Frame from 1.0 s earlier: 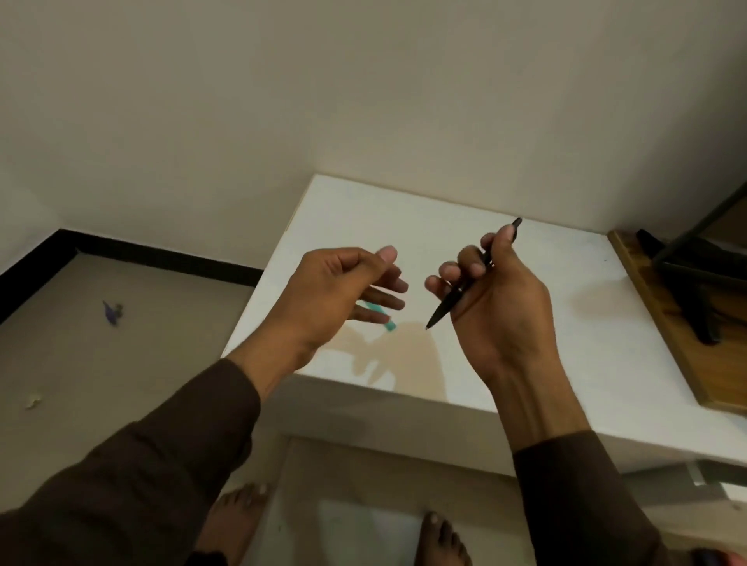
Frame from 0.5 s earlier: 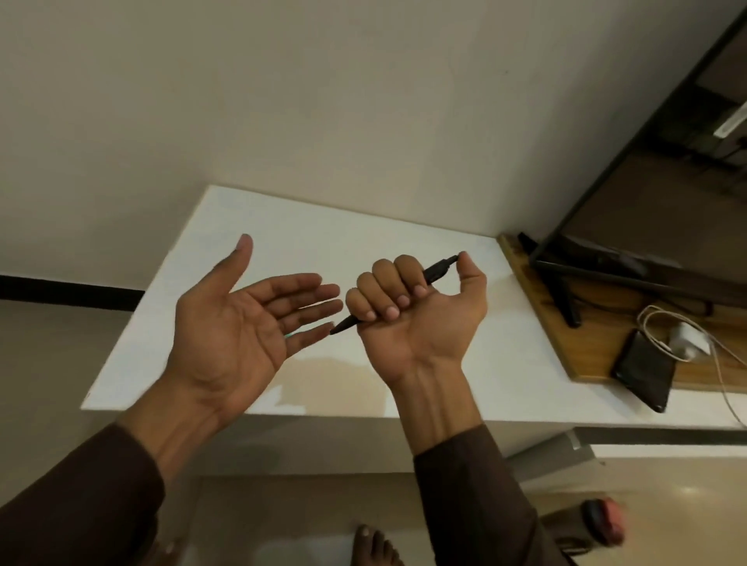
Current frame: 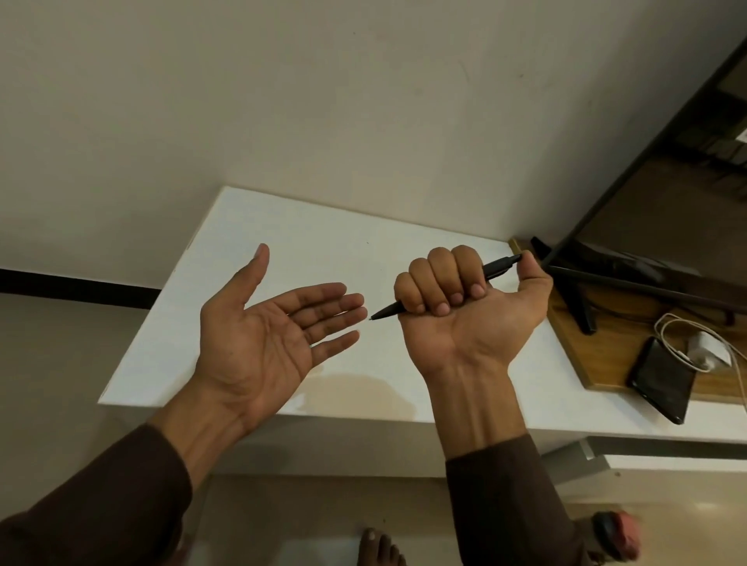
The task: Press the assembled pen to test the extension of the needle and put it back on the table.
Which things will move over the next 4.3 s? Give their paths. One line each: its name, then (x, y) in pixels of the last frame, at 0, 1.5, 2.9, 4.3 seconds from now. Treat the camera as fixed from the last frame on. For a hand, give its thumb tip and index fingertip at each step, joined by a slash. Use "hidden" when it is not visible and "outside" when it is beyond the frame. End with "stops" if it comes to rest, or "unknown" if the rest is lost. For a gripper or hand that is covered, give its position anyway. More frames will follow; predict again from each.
black mechanical pen: (446, 288) (471, 285) (468, 287) (403, 308)
left hand: (267, 251)/(344, 288) (292, 259)/(367, 311) (304, 259)/(390, 326) (256, 254)/(295, 290)
right hand: (513, 253)/(474, 299) (548, 255)/(497, 299) (540, 257)/(493, 299) (400, 270)/(383, 276)

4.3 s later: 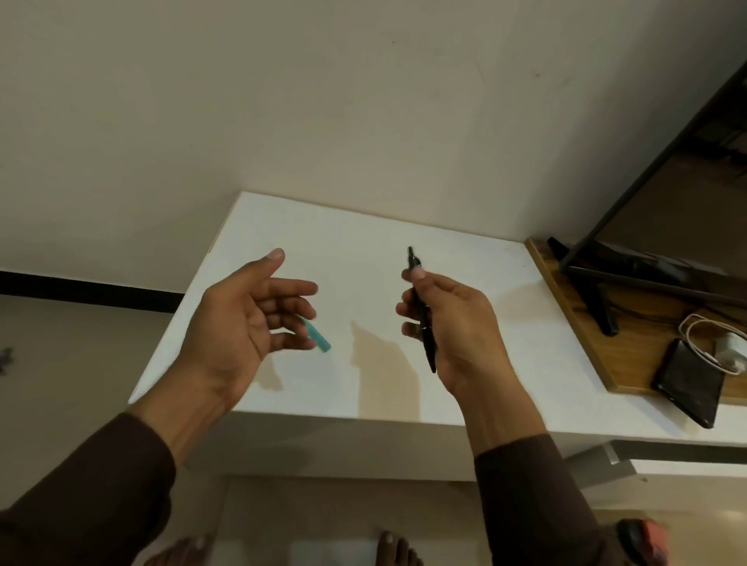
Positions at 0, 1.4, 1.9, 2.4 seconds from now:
black mechanical pen: (423, 310) (383, 350) stops
small teal lead case: (315, 335) (302, 327) (340, 335) (341, 341)
left hand: (278, 258)/(316, 293) (324, 338)/(298, 307) (347, 352)/(349, 320) (349, 359)/(351, 310)
right hand: (418, 272)/(401, 278) (426, 280)/(423, 304) (377, 332)/(390, 347) (372, 329)/(383, 345)

